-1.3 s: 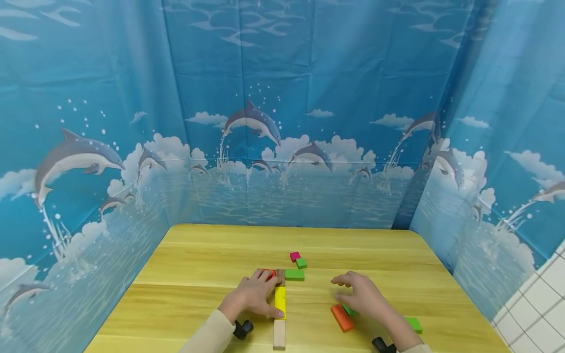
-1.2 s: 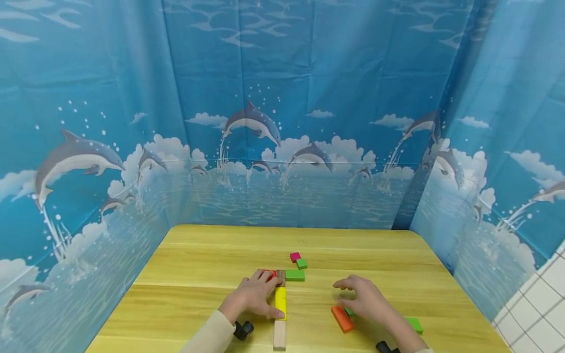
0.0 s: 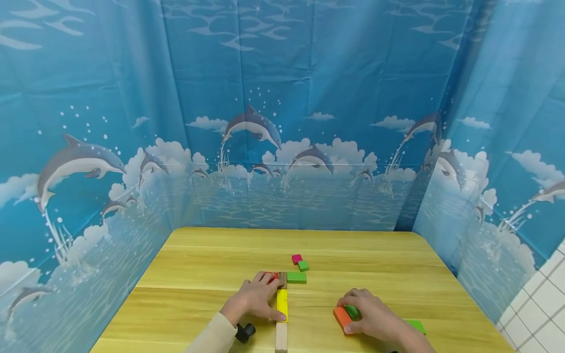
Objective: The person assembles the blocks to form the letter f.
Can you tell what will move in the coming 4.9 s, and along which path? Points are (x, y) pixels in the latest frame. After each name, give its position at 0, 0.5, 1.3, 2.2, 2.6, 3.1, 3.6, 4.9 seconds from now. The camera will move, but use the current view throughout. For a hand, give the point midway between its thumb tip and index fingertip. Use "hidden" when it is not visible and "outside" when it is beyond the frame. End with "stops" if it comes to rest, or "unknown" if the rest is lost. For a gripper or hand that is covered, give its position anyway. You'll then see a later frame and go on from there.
orange rectangular block: (343, 320) (343, 319) (342, 317) (326, 294) (318, 287) (306, 278) (297, 271) (285, 259)
right hand: (348, 319) (346, 319) (343, 310) (330, 288) (322, 281) (311, 272) (302, 265) (292, 254)

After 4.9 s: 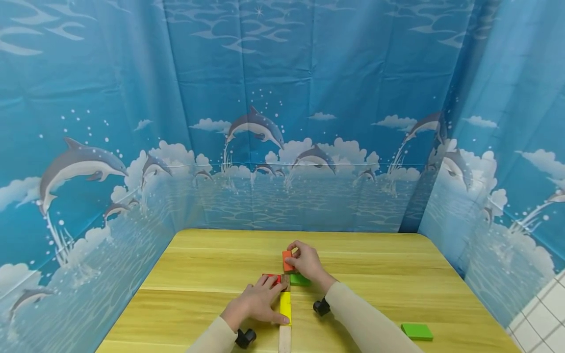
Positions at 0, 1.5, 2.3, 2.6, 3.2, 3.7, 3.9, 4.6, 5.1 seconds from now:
right hand: (295, 255) (294, 262) (301, 252) (311, 253) (335, 273) (359, 287) (369, 295) (401, 319) (412, 333)

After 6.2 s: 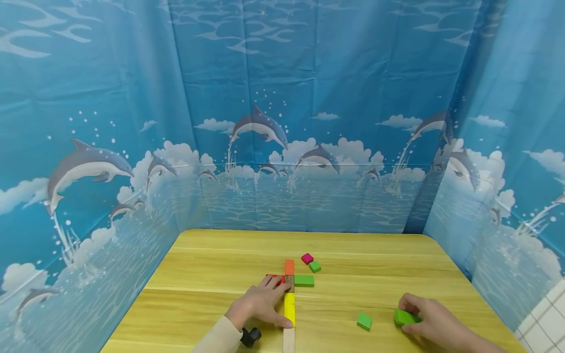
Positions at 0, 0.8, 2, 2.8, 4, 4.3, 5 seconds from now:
long green block: (407, 319) (377, 295) (348, 277) (324, 268) (304, 258) (301, 253) (297, 252)
right hand: (409, 321) (377, 294) (349, 277) (326, 268) (309, 252) (307, 249) (303, 248)

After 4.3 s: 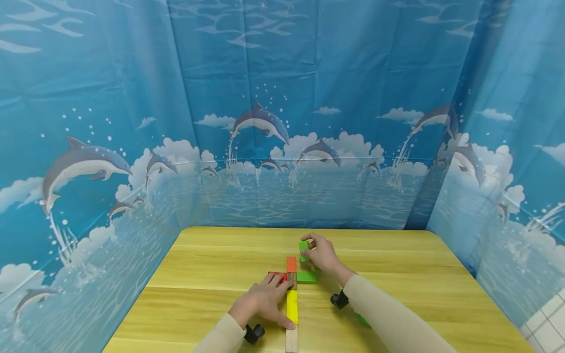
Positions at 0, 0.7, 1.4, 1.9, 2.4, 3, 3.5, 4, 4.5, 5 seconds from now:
long green block: (304, 251) (300, 251) (297, 246) (293, 248) stops
right hand: (309, 246) (305, 246) (304, 240) (299, 243) (300, 247) (300, 247) (302, 247) (307, 240) (320, 240) (324, 248)

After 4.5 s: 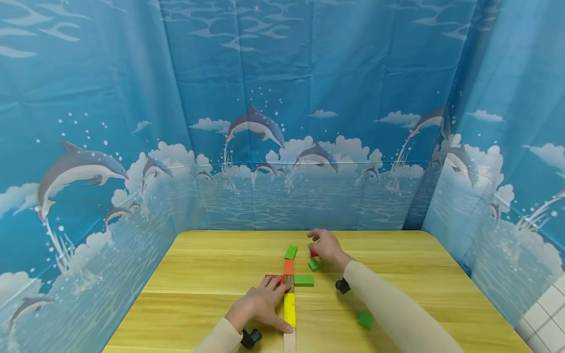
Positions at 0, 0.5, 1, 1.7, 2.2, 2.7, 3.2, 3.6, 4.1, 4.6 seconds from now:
magenta square block: (313, 253) (314, 251) (313, 251) (312, 251) (308, 249) (306, 246) (303, 244) stops
right hand: (316, 241) (320, 249) (320, 251) (318, 252) (315, 251) (311, 247) (309, 245) (307, 244) (305, 244) (308, 239)

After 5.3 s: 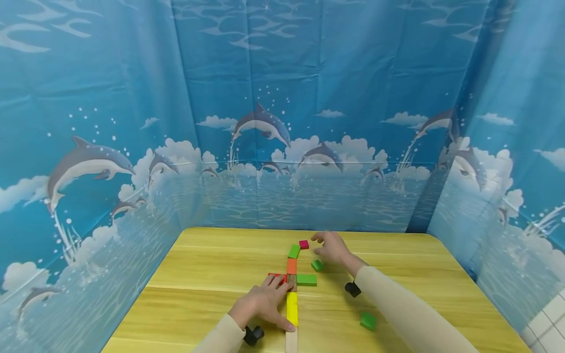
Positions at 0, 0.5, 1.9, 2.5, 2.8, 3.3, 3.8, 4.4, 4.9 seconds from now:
small green square block: (317, 265) (317, 265) (316, 264) (316, 264) (317, 263) (316, 260) (319, 255) (315, 249) (314, 247)
right hand: (321, 245) (321, 258) (321, 267) (321, 266) (321, 264) (321, 259) (325, 254) (323, 250) (321, 248)

